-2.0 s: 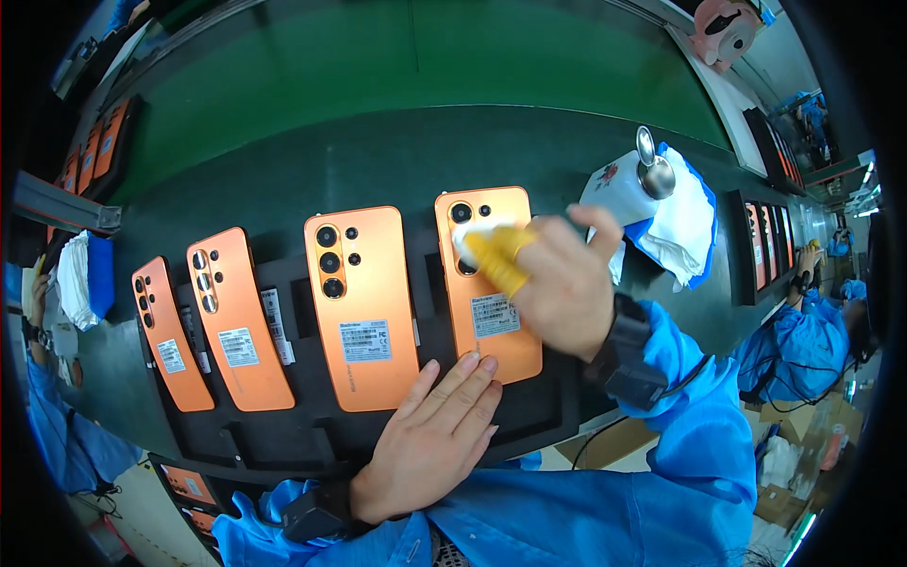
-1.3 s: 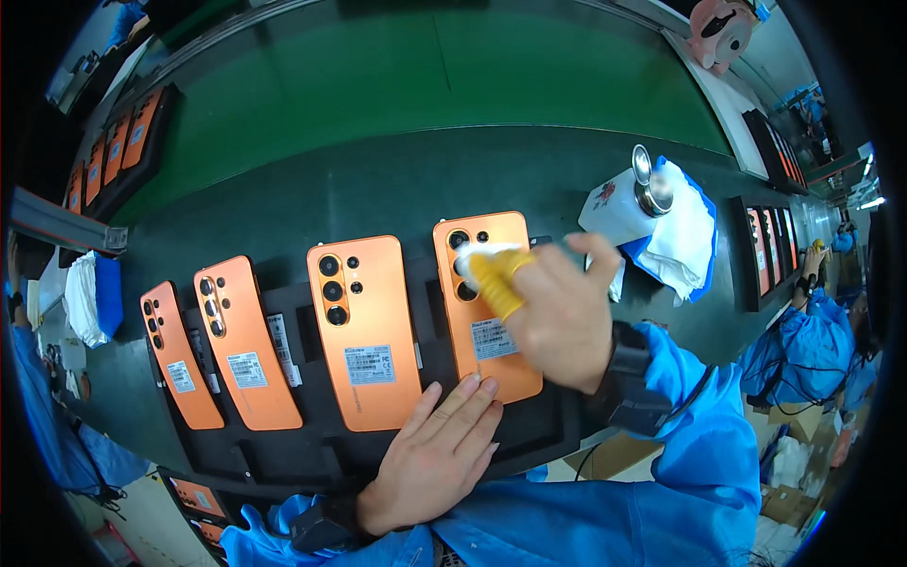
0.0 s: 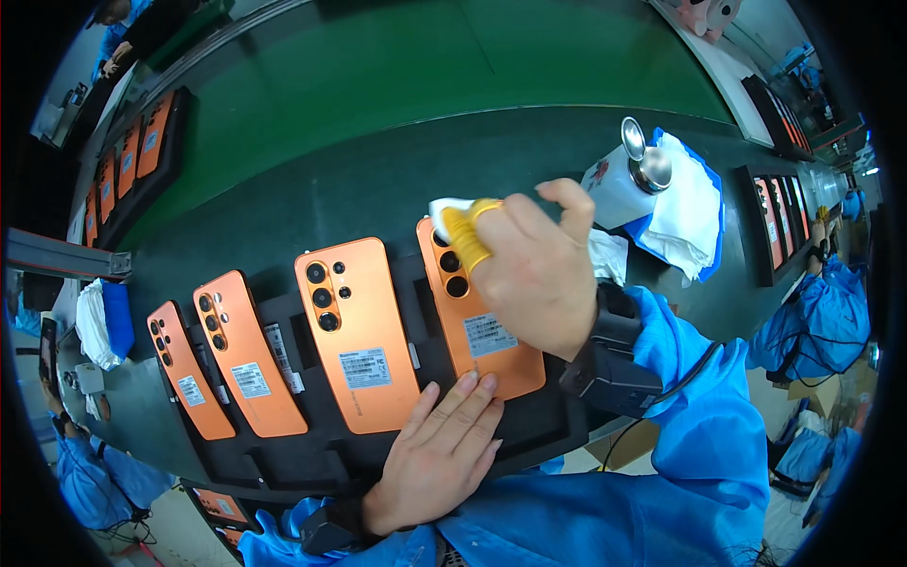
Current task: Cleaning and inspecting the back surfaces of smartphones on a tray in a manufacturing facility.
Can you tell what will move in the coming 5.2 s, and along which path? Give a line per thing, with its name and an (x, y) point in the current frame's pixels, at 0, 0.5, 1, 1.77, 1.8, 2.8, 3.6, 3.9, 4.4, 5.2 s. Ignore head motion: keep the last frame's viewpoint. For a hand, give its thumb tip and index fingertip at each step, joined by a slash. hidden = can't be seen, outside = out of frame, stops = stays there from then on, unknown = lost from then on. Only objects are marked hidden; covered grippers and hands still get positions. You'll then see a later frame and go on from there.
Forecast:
small white cleaning wipe: (446, 215) (462, 258) (481, 210) (515, 205) (517, 214) (662, 142) (353, 292) (352, 263) (350, 291) (380, 233)
left hand: (491, 446)/(497, 405) (494, 445)/(501, 405) (496, 447)/(505, 407) (493, 444)/(498, 405) (493, 445)/(498, 405) (483, 443)/(488, 405) (411, 446)/(394, 405) (409, 447)/(393, 405) unknown
right hand: (479, 262)/(479, 255) (494, 308)/(480, 291) (524, 253)/(522, 240) (529, 258)/(531, 259) (531, 266)/(535, 268) (679, 199)/(676, 188) (391, 323)/(363, 305) (389, 306)/(367, 285) (396, 328)/(375, 317) (416, 274)/(403, 252)

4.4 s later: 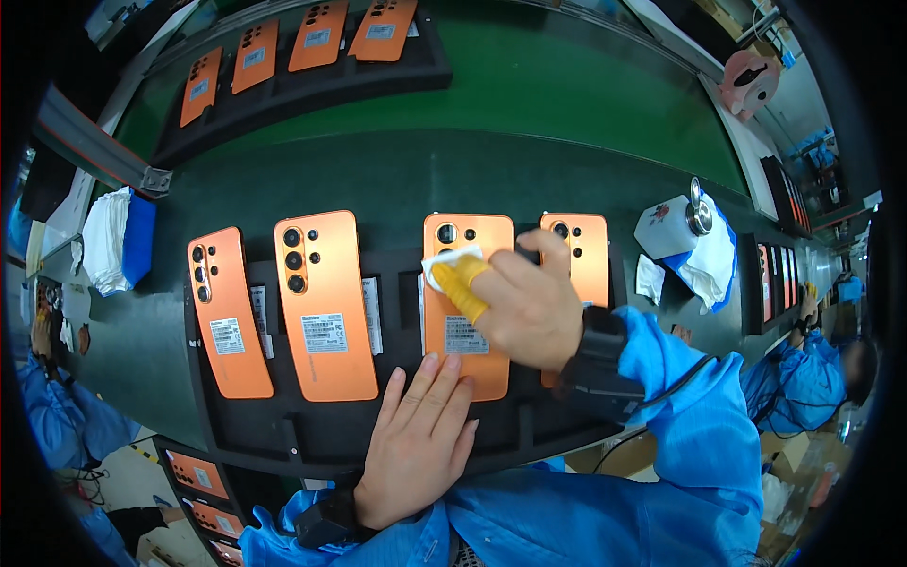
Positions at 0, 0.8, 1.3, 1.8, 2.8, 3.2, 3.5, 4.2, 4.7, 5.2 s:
small white cleaning wipe: (445, 264) (487, 218) (451, 205) (514, 244) (435, 249) (450, 268) (452, 197) (473, 314) (305, 279) (302, 235)
right hand: (481, 306)/(467, 292) (512, 261)/(504, 240) (481, 241)/(474, 228) (527, 288)/(526, 287) (478, 290)/(472, 278) (487, 310)/(467, 285) (479, 241)/(482, 245) (508, 341)/(489, 314) (343, 295)/(320, 287) (335, 252)/(321, 242)

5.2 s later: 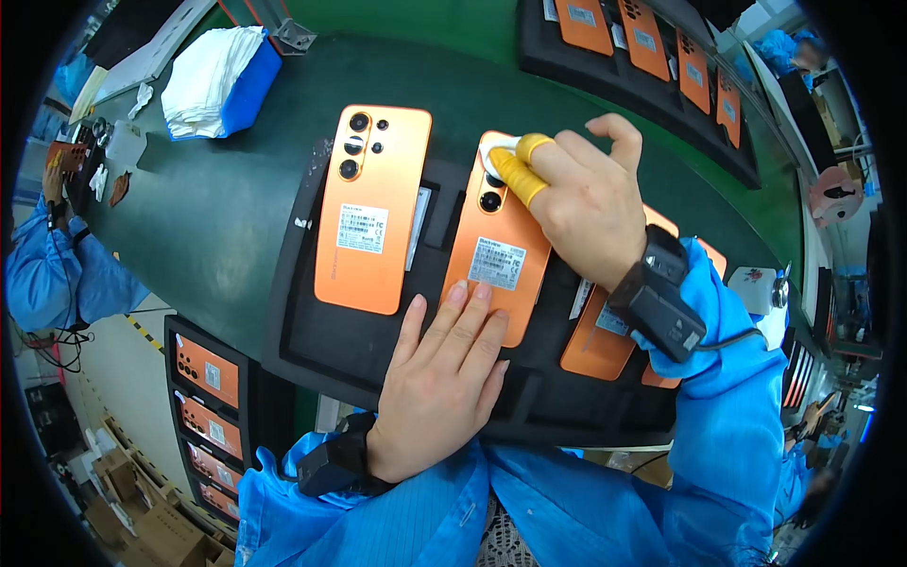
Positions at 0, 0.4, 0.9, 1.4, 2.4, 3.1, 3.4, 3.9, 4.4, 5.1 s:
small white cleaning wipe: (495, 153) (522, 127) (474, 183) (504, 163) (487, 140) (549, 126) (538, 143) (551, 138) (363, 144) (356, 131)
left hand: (493, 368)/(498, 316) (490, 367)/(495, 315) (490, 370)/(497, 317) (487, 372)/(493, 318) (495, 369)/(498, 320) (487, 374)/(491, 323) (489, 372)/(495, 320) (492, 374)/(493, 323) (393, 314)/(369, 266) (391, 310)/(372, 261)
right hand: (523, 185)/(514, 169) (551, 165)/(553, 170) (516, 215)/(488, 198) (528, 197)/(522, 185) (514, 180)/(515, 171) (560, 158)/(566, 151) (554, 188)/(554, 191) (568, 174)/(572, 179) (394, 178)/(395, 181) (392, 173)/(391, 173)

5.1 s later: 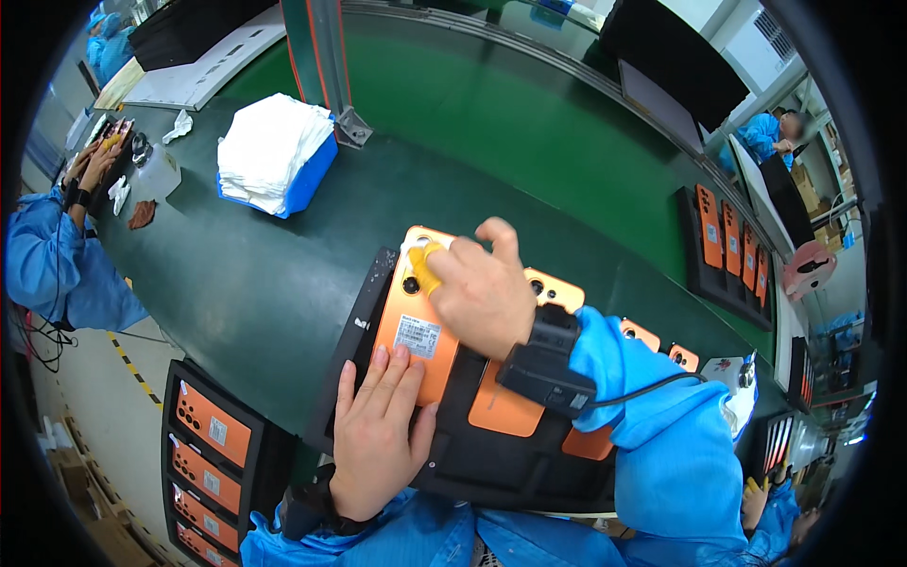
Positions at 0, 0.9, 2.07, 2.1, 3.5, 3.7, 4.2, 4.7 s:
small white cleaning wipe: (412, 248) (401, 282) (485, 251) (483, 258) (701, 319) (768, 373) (742, 347) (487, 254)
left hand: (428, 407)/(417, 365) (428, 409)/(417, 367) (427, 412)/(415, 369) (426, 412)/(414, 369) (396, 410)/(387, 368) (426, 398)/(412, 358) (421, 406)/(411, 372) (430, 407)/(413, 362)
right hand: (441, 292)/(439, 292) (435, 318)/(440, 323) (490, 299)/(492, 303) (492, 305)/(494, 308) (707, 348)/(707, 340) (764, 394)/(764, 389) (746, 375)/(748, 354) (509, 283)/(501, 267)

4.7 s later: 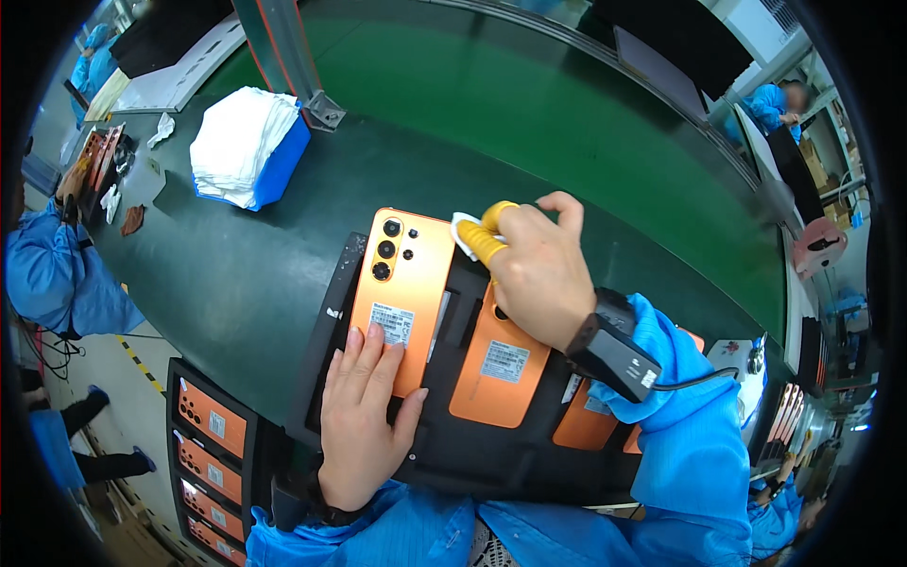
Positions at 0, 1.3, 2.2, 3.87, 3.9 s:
small white cleaning wipe: (463, 231) hidden hidden (444, 211) (439, 218)
left hand: (412, 393)/(391, 348) (398, 372)/(374, 326) (402, 377)/(380, 330) (417, 397)/(399, 349) (418, 396)/(399, 348)
right hand: (488, 261)/(480, 244) (379, 190)/(391, 184) (406, 239)/(410, 237) (481, 232)/(470, 227) (474, 234)/(462, 228)

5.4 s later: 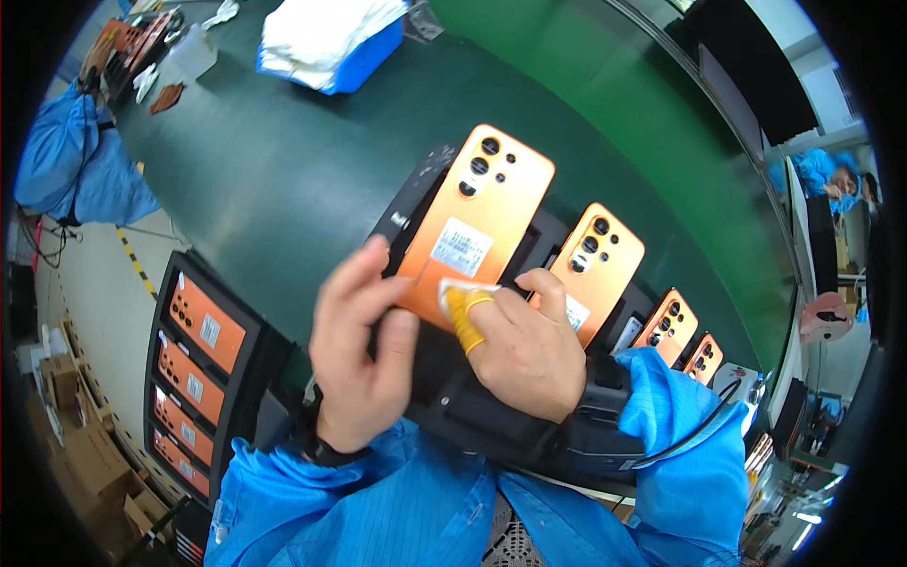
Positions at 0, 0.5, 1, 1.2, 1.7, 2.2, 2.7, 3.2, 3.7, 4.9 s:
small white cleaning wipe: (456, 295) (404, 302) (481, 271) (449, 334) (479, 366) (528, 374) (563, 400) (584, 422) (625, 447) (695, 447)
black tray of orange phones: (595, 354) (595, 354) (595, 354) (595, 354) (595, 354) (595, 354) (595, 354) (595, 354) (595, 354) (551, 364)
right hand: (467, 335)/(474, 332) (439, 316)/(414, 296) (505, 296)/(488, 273) (480, 356)/(467, 338) (499, 391)/(492, 375) (546, 400)/(534, 388) (568, 432)/(565, 428) (594, 435)/(587, 423) (630, 458)/(626, 450) (632, 466)/(654, 449)

